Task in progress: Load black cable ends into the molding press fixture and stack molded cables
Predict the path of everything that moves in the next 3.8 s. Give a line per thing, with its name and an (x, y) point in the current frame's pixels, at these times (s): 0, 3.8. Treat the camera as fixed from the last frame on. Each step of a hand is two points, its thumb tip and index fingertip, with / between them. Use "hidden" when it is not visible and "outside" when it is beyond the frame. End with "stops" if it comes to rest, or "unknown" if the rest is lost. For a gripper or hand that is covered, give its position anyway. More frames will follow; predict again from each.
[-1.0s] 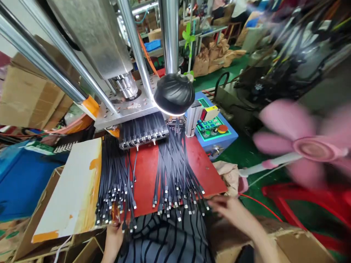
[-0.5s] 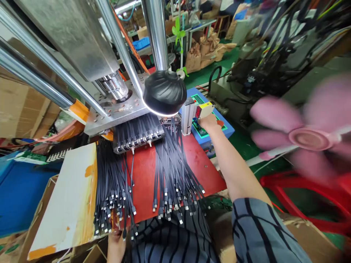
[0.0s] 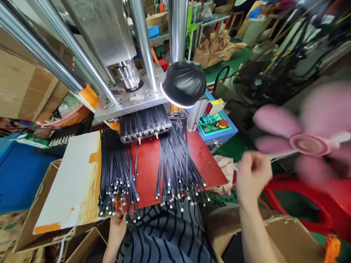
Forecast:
open cardboard box of cables: (39, 199) outside
left hand: (132, 209)/(130, 215) (59, 250)/(59, 238)
right hand: (241, 154)/(239, 152) (113, 243)/(125, 240)

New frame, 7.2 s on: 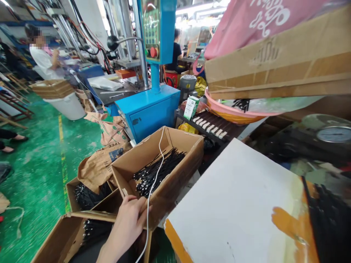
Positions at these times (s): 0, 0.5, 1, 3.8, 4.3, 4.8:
open cardboard box of cables: (159, 172) (158, 172) (162, 164) (165, 176) stops

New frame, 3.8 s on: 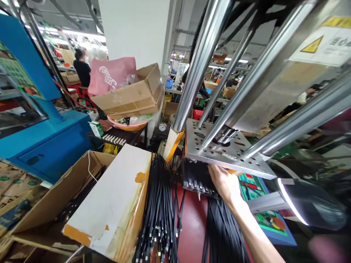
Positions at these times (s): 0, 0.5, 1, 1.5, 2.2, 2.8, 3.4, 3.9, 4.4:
bunch of black cables joined by a runner: (199, 178) (215, 248) outside outside (125, 188) stops
flat black cable: hidden hidden hidden hidden hidden outside (192, 248) (210, 246) (211, 252)
flat black cable: hidden hidden hidden hidden hidden (204, 240) (207, 240) (223, 244) (226, 256)
right hand: (211, 167)/(208, 166) (258, 246)/(262, 221) unknown

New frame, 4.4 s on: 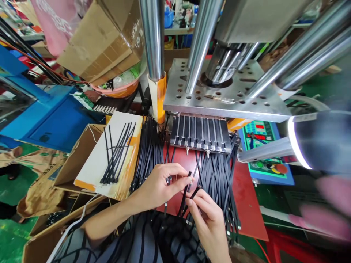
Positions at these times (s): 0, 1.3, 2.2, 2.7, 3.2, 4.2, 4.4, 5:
flat black cable: (185, 194) (175, 131) (177, 124) hidden hidden (175, 128) stops
flat black cable: (192, 197) (181, 129) (185, 129) (186, 130) (184, 130) (181, 129) stops
left hand: (193, 176)/(196, 181) (176, 118)/(177, 113) (181, 151)/(184, 137) (182, 154)/(185, 138) (185, 128)/(184, 119) (161, 246)/(168, 229) (165, 248)/(172, 232) (179, 194)/(182, 203)
right hand: (189, 199)/(182, 200) (182, 131)/(189, 139) (179, 124)/(181, 122) (194, 141)/(183, 134) (190, 120)/(185, 114) (178, 206)/(177, 211) (181, 206)/(179, 210) (190, 203)/(191, 210)

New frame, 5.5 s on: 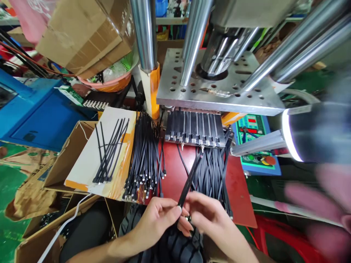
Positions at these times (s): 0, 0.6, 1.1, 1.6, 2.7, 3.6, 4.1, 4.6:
flat black cable: (187, 183) (181, 193) (182, 129) (183, 125) hidden hidden (181, 126) (181, 126)
flat black cable: (192, 177) (189, 196) (188, 128) (190, 125) (194, 126) (190, 126) stops
flat black cable: hidden hidden hidden hidden hidden hidden (155, 189) (165, 168)
flat black cable: (183, 162) (183, 162) (183, 162) (183, 162) (183, 162) (183, 162) (183, 162) (184, 172)
left hand: (181, 207)/(190, 219) (199, 180)/(197, 186) (188, 125)/(188, 127) (180, 143)/(187, 139) (188, 150)/(190, 136) (183, 125)/(188, 115) (142, 213)/(144, 203) (173, 190)/(181, 197)
right hand: (185, 213)/(182, 206) (184, 190)/(181, 198) (184, 187)/(194, 200) (184, 119)/(190, 129) (187, 119)/(188, 118) (193, 130)/(188, 125) (142, 210)/(144, 223) (198, 185)/(198, 192)

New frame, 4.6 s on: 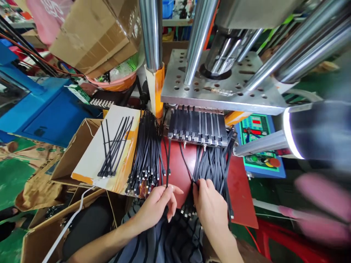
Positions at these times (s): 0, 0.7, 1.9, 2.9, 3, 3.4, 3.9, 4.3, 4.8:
flat black cable: (168, 164) (193, 185) (180, 189) (205, 129) (205, 129) (202, 128) (200, 127) stops
flat black cable: (187, 165) (208, 183) (189, 186) (212, 127) (212, 129) (209, 128) (206, 127) stops
flat black cable: hidden hidden hidden hidden hidden hidden hidden (166, 152) (176, 165)
left hand: (175, 185)/(183, 193) (194, 216)/(202, 230) (209, 168)/(203, 168) (202, 147)/(203, 137) (204, 153)/(207, 137) (210, 148)/(208, 129) (208, 112)/(207, 111) (157, 183)/(162, 176) (179, 183)/(181, 193)
right hand: (200, 183)/(200, 190) (189, 189)/(182, 190) (184, 180)/(188, 193) (205, 119)/(209, 126) (205, 118)/(209, 125) (217, 133)/(207, 125) (216, 108)/(209, 102) (170, 174)/(171, 175) (197, 188)/(197, 193)

